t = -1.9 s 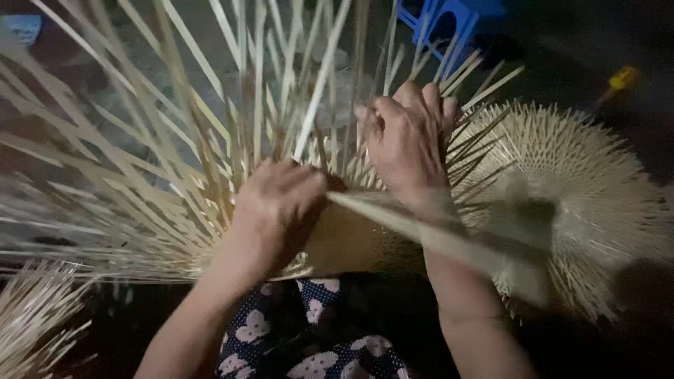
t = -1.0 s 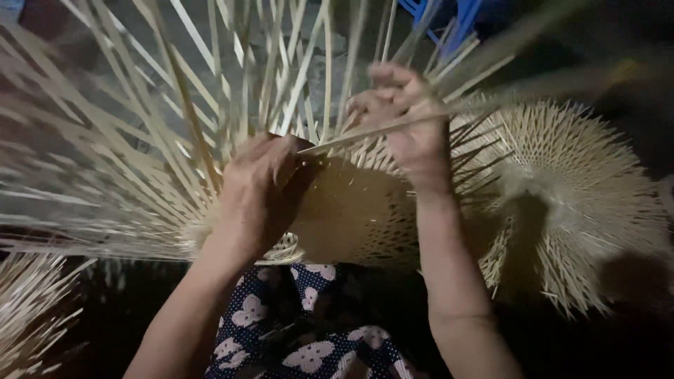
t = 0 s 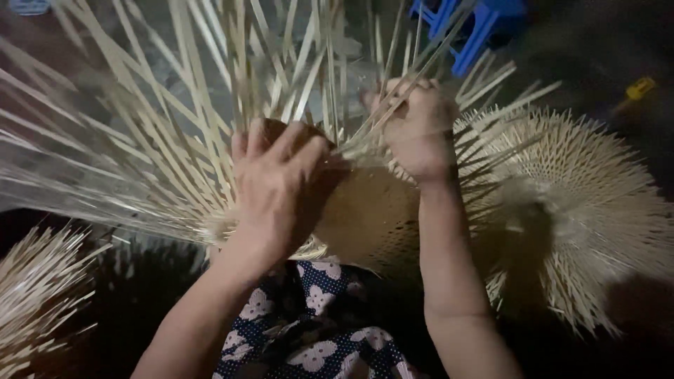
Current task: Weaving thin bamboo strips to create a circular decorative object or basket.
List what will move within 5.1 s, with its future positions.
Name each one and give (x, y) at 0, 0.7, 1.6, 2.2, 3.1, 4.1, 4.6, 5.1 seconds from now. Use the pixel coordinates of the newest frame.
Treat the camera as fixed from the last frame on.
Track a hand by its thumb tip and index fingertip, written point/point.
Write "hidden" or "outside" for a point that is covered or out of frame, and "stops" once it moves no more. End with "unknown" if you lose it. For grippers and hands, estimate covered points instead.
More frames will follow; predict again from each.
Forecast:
partly woven bamboo basket with long loose strips: (321, 189) (332, 183) (327, 185) (332, 191) (330, 186) (329, 178) stops
left hand: (346, 172)/(334, 144) (340, 156)/(340, 152) (343, 162)/(331, 161) (351, 168)/(344, 169) (338, 155)/(328, 159) (342, 141)/(330, 136) (344, 155)/(327, 124) (335, 157)/(311, 123)
right hand: (370, 100)/(378, 100) (388, 117)/(397, 106) (386, 112)/(398, 102) (357, 120)/(363, 107) (404, 97)/(425, 78) (410, 150)/(417, 135) (402, 97)/(403, 97) (400, 98)/(396, 85)

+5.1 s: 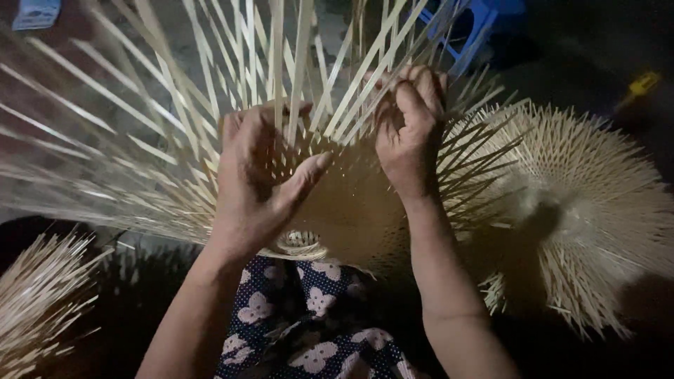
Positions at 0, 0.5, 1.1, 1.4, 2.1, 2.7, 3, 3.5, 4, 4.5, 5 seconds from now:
partly woven bamboo basket with long loose strips: (321, 181) (320, 183) (326, 190) (329, 192) (326, 185) (327, 191) (323, 188) (322, 185) (323, 188) (322, 187) (322, 180)
left hand: (325, 159)/(299, 126) (335, 163)/(315, 120) (343, 164)/(338, 161) (353, 169)/(346, 167) (335, 153)/(325, 155) (350, 167)/(348, 167) (349, 160)/(341, 160) (336, 154)/(321, 153) (340, 166)/(345, 157) (344, 160)/(343, 156) (336, 143)/(326, 143)
right hand: (389, 97)/(384, 85) (383, 88)/(388, 92) (361, 106)/(371, 86) (357, 111)/(371, 91) (434, 69)/(413, 42) (376, 93)/(378, 95) (348, 106)/(357, 86) (381, 95)/(378, 78) (368, 75)/(406, 24) (347, 107)/(356, 78) (414, 122)/(390, 117)

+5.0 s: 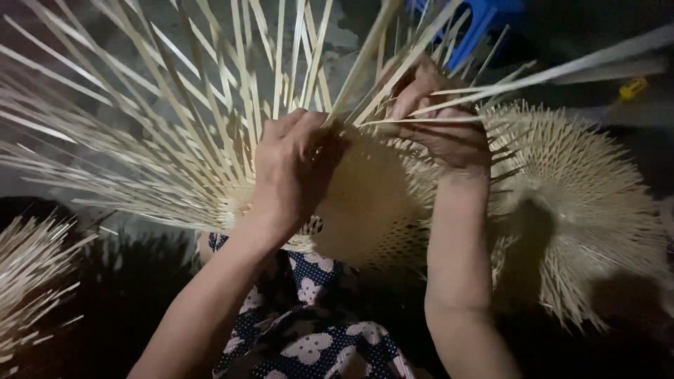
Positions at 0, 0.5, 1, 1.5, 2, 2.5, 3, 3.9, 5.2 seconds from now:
left hand: (346, 137)/(337, 137) (344, 142)/(338, 143) (338, 146)/(337, 144) (336, 147)/(323, 146) (341, 153)/(342, 149) (343, 151)/(341, 145) (347, 151)/(340, 147) (344, 152)/(340, 144) (308, 110)/(327, 72)
right hand: (429, 119)/(404, 113) (405, 62)/(385, 49) (401, 80)/(405, 59) (399, 106)/(406, 99) (414, 55)/(418, 53) (431, 34)/outside (411, 59)/outside (412, 32)/(398, 34) (395, 76)/(397, 80)

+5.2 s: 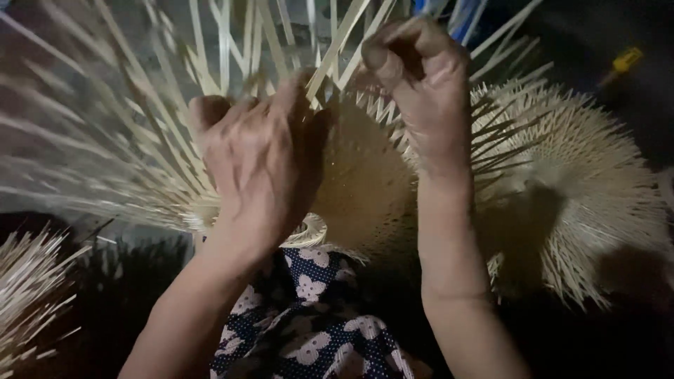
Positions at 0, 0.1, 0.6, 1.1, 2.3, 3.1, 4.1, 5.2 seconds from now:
partly woven bamboo basket with long loose strips: (321, 160) (322, 158) (308, 167) (343, 161) (306, 168) (306, 166) (310, 167) (314, 170)
left hand: (282, 101)/(297, 60) (312, 98)/(307, 66) (284, 106)/(276, 100) unknown
right hand: (369, 60)/(371, 65) (371, 74)/(376, 61) (341, 98)/(336, 89) (348, 94)/(366, 69) (362, 76)/(387, 33) (370, 78)/(375, 79) (383, 44)/(392, 26) (355, 58)/(369, 50)

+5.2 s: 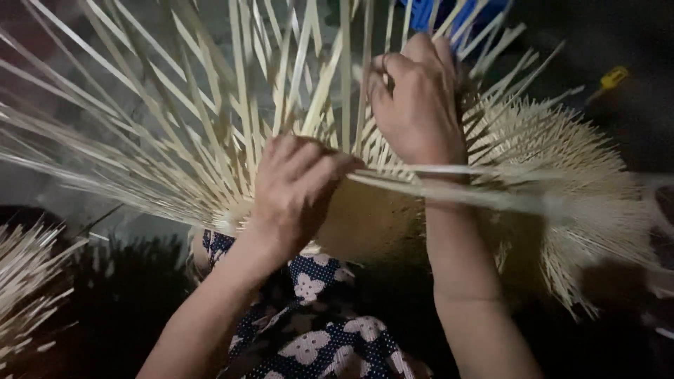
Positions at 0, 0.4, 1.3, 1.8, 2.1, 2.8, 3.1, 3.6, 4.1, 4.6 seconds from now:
partly woven bamboo basket with long loose strips: (329, 181) (332, 182) (330, 176) (320, 170) (325, 175) (321, 177) (322, 170) (327, 179) stops
left hand: (350, 163)/(352, 156) (357, 175)/(360, 161) (335, 146)/(310, 104) (330, 150)/(306, 117) (344, 152)/(336, 140) (353, 160)/(351, 153) (336, 144)/(323, 140) (340, 149)/(333, 151) (344, 145)/(335, 147) (345, 155)/(352, 138)
right hand: (372, 74)/(387, 67) (335, 117)/(358, 101) (379, 85)/(384, 61) (374, 76)/(371, 77) (384, 72)/(384, 59) (345, 108)/(361, 88) (397, 126)/(400, 110) (366, 75)/(376, 68) (354, 98)/(364, 95) (358, 69)/(383, 26)

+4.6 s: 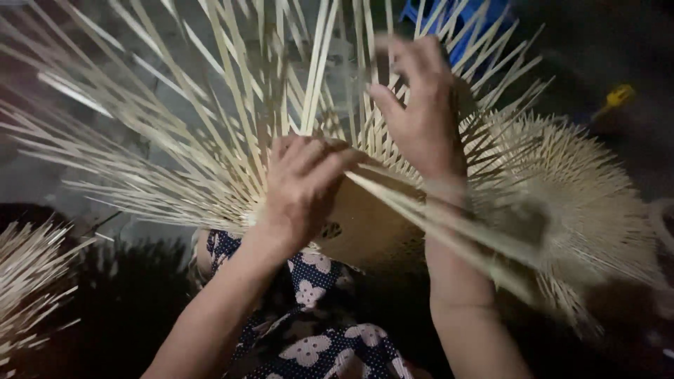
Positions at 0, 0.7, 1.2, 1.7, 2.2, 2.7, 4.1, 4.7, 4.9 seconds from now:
partly woven bamboo basket with long loose strips: (337, 181) (338, 188) (333, 181) (334, 180) (333, 179) (344, 165) (340, 172) stops
left hand: (353, 163)/(361, 147) (363, 175)/(368, 163) (342, 147)/(332, 148) (332, 151)/(324, 150) (328, 152)/(325, 141) (333, 112)/(342, 76) (346, 140)/(339, 122) (353, 140)/(333, 116) (357, 138)/(332, 117)
right hand: (368, 81)/(393, 43) (355, 110)/(362, 99) (391, 121)/(402, 114) (398, 67)/(405, 46) (404, 82)/(405, 78) (364, 109)/(363, 80) (377, 107)/(391, 92) (375, 114)/(376, 95) (383, 134)/(390, 127)

